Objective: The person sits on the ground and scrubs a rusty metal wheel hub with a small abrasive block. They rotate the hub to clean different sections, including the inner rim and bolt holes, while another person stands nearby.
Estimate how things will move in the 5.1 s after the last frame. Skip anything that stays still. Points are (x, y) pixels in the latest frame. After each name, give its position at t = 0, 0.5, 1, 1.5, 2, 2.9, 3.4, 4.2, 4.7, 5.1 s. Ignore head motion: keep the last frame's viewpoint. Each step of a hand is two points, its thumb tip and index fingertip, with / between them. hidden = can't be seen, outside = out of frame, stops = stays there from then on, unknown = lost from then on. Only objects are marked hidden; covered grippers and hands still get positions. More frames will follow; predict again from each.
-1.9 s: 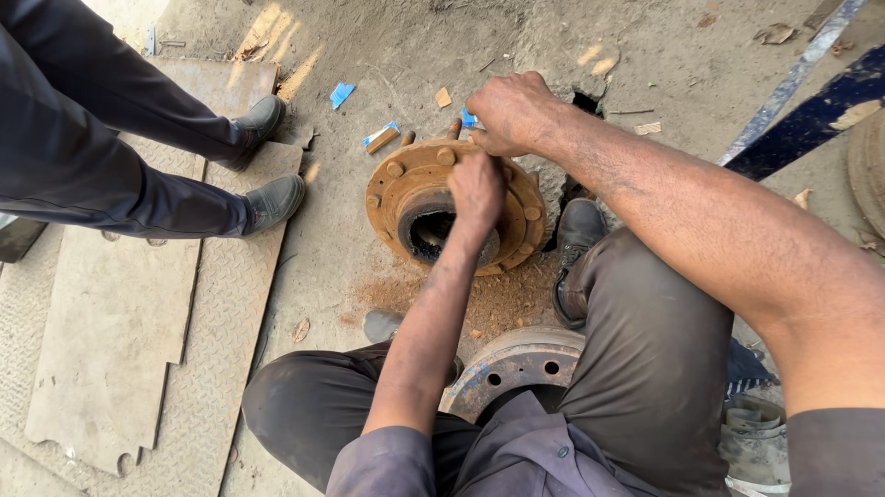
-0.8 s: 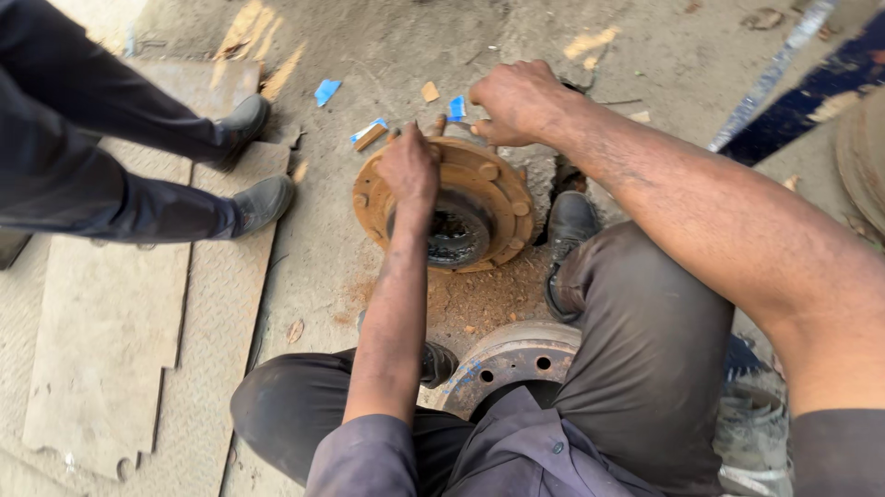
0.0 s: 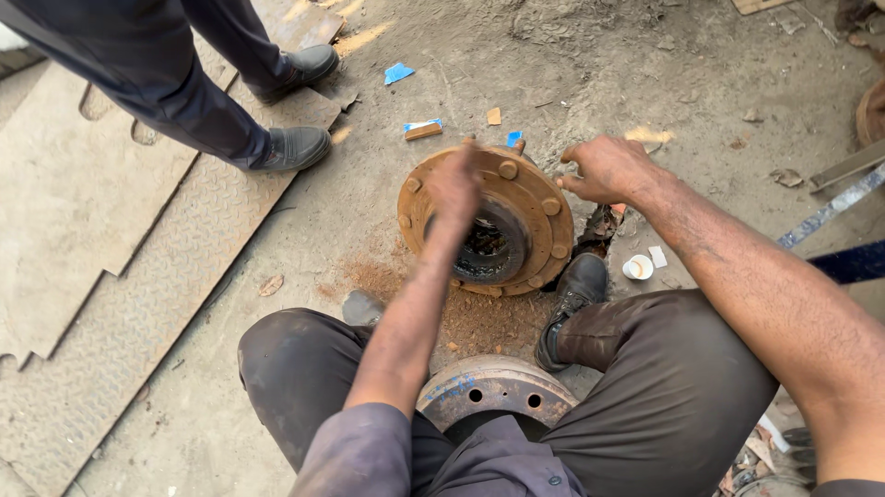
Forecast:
small brown abrasive block: (469, 145) (453, 139) (487, 144) (433, 144) (421, 142) (440, 160) (469, 161) (512, 201) (489, 195) (470, 190)
left hand: (475, 153)/(475, 145) (450, 145)/(454, 146) (480, 158)/(481, 140) (435, 155)/(426, 141) (425, 151)/(422, 141) (442, 161)/(446, 171) (474, 169)/(470, 170) (508, 214)/(504, 208) (466, 205)/(468, 210) (473, 185)/(464, 191)
right hand: (561, 185)/(565, 161) (561, 186)/(566, 162) (560, 185)/(563, 163) (555, 183)/(559, 162) (556, 185)/(559, 163) (558, 185)/(558, 161) (558, 182)/(560, 159) (575, 210)/(578, 182) (564, 215)/(569, 190) (523, 172)/(533, 163)

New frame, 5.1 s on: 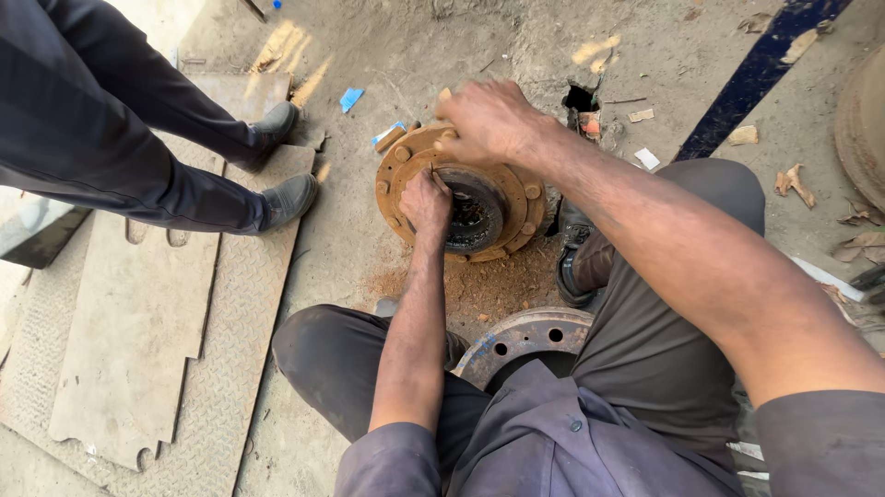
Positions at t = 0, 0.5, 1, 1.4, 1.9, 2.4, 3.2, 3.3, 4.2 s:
small brown abrasive block: (437, 178) (443, 180) (472, 185) (419, 178) hidden hidden hidden hidden hidden
left hand: (436, 173)/(433, 181) (441, 176)/(438, 181) (470, 188)/(469, 185) (428, 180)/(419, 178) (479, 191)/(473, 171) (495, 191)/(489, 190) (501, 221)/(501, 220) (491, 214)/(492, 229) (490, 204)/(491, 211)
right hand: (449, 143)/(459, 130) (451, 139)/(453, 105) (451, 138)/(453, 99) (447, 140)/(450, 99) (454, 137)/(452, 97) (461, 136)/(470, 106) (457, 147)/(465, 117) stops

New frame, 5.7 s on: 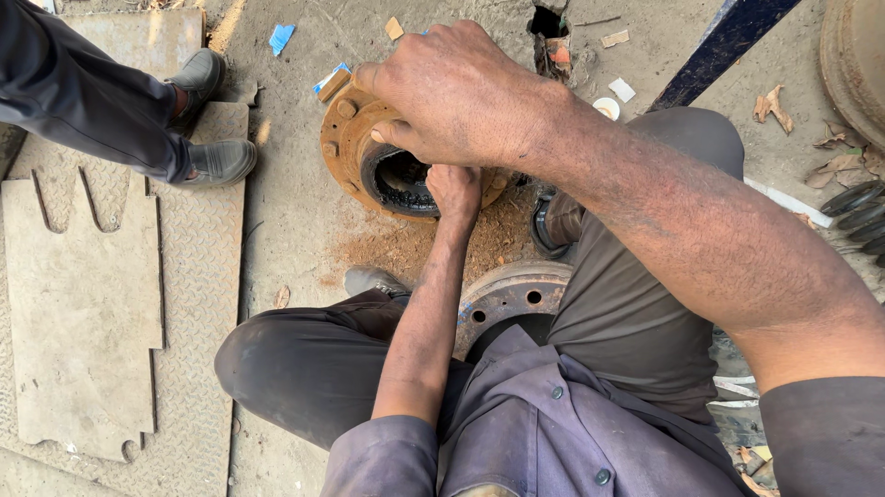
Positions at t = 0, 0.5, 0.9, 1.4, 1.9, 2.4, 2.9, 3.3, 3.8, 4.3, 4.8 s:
small brown abrasive block: hidden hidden hidden hidden (474, 124) (468, 134) (462, 145) (417, 118) (441, 124) (431, 121) (433, 100)
left hand: (473, 159)/(456, 152) (473, 157)/(461, 159) (470, 145)/(472, 136) (477, 126)/(466, 124) (471, 133)/(472, 131) (467, 160)/(466, 159) (448, 159)/(453, 150) (388, 170)/(393, 168) (393, 181)/(400, 176) (400, 174)/(406, 170) (367, 127)/(346, 118)
right hand: (388, 126)/(377, 81) (386, 124)/(376, 80) (386, 127)/(379, 84) (391, 132)/(378, 80) (384, 144)/(368, 97) (410, 78)/(416, 63) (472, 133)/(472, 141) (423, 103)/(421, 87) (427, 106)/(431, 107) (444, 130)/(445, 129) (441, 105)/(449, 100)

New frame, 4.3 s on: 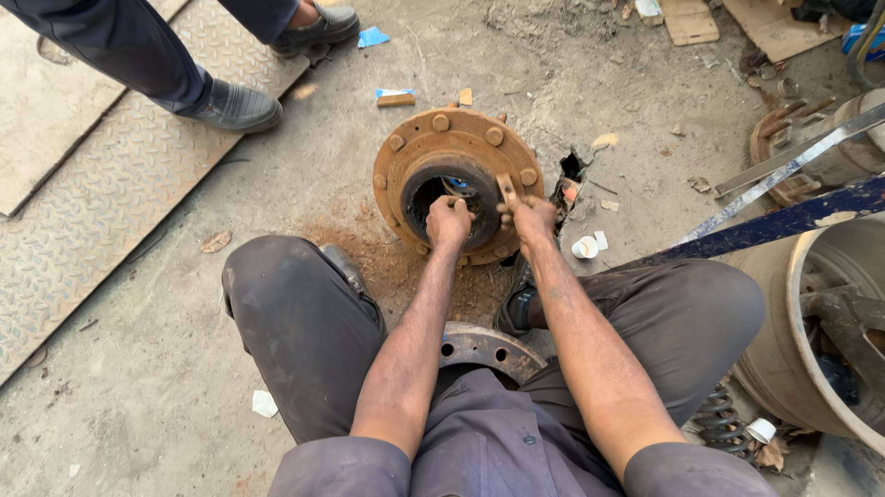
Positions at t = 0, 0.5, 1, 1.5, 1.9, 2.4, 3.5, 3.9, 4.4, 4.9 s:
small brown abrasive block: (506, 188) (512, 177) (507, 157) (501, 147) (486, 138) (473, 132) (489, 150) (481, 138) (490, 145) (493, 150)
left hand: (461, 202)/(460, 203) (470, 155)/(459, 137) (450, 102)/(450, 87) (443, 102)/(436, 88) (440, 104)/(433, 88) (438, 104)/(428, 88) (438, 107)/(427, 90) (440, 110)/(430, 92) stops
right hand: (512, 199)/(509, 200) (516, 184)/(522, 186) (514, 164)/(512, 172) (505, 151)/(508, 160) (494, 140)/(496, 152) (481, 134)/(485, 143) (493, 151)/(501, 160) (493, 147)/(495, 160) (497, 149)/(501, 159) (504, 154)/(501, 167)

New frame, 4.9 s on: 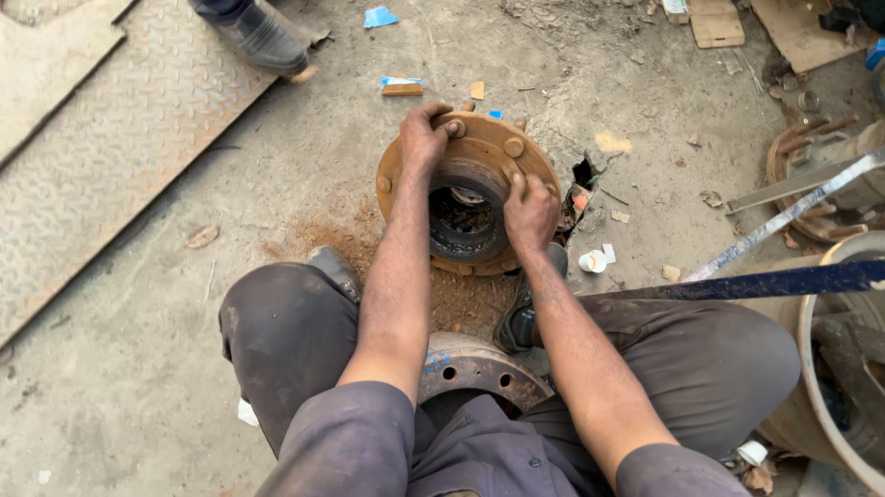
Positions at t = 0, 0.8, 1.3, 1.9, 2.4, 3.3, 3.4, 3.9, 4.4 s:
small brown abrasive block: (512, 171) (519, 195) (513, 192) (516, 167) (524, 152) stops
left hand: (456, 126)/(450, 109) (459, 133)/(450, 115) (459, 136)/(443, 114) (490, 168)/(444, 126) (496, 202)/(449, 138) (493, 187)/(450, 134) stops
right hand: (523, 177)/(518, 190) (524, 198)/(521, 216) (522, 197)/(516, 207) (523, 173)/(516, 190) (528, 158)/(527, 167) (527, 166)/(521, 175) (524, 165)/(519, 178) (529, 160)/(525, 168) (527, 166)/(523, 178)

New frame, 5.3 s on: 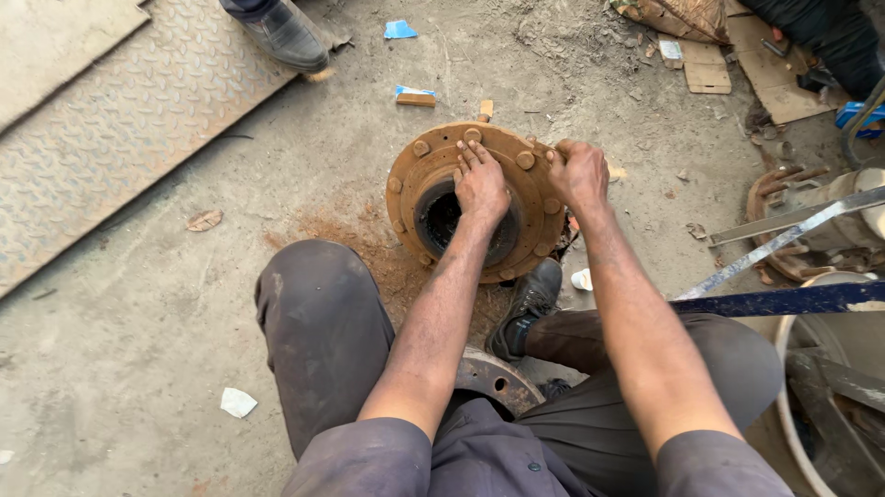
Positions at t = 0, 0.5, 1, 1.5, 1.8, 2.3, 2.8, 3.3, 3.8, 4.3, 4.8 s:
small brown abrasive block: (543, 150) (531, 137) (519, 135) (527, 136) (518, 142) (541, 138) (545, 144) (537, 146) (546, 147) (559, 195) (556, 193)
right hand: (554, 154)/(554, 155) (544, 134)/(543, 134) (529, 135)/(527, 134) (535, 126)/(531, 127) (523, 136)/(519, 139) (547, 135)/(550, 137) (557, 143)/(561, 147) (546, 148)/(553, 144) (561, 150)/(563, 148) (553, 205)/(559, 202) (561, 200)/(561, 203)

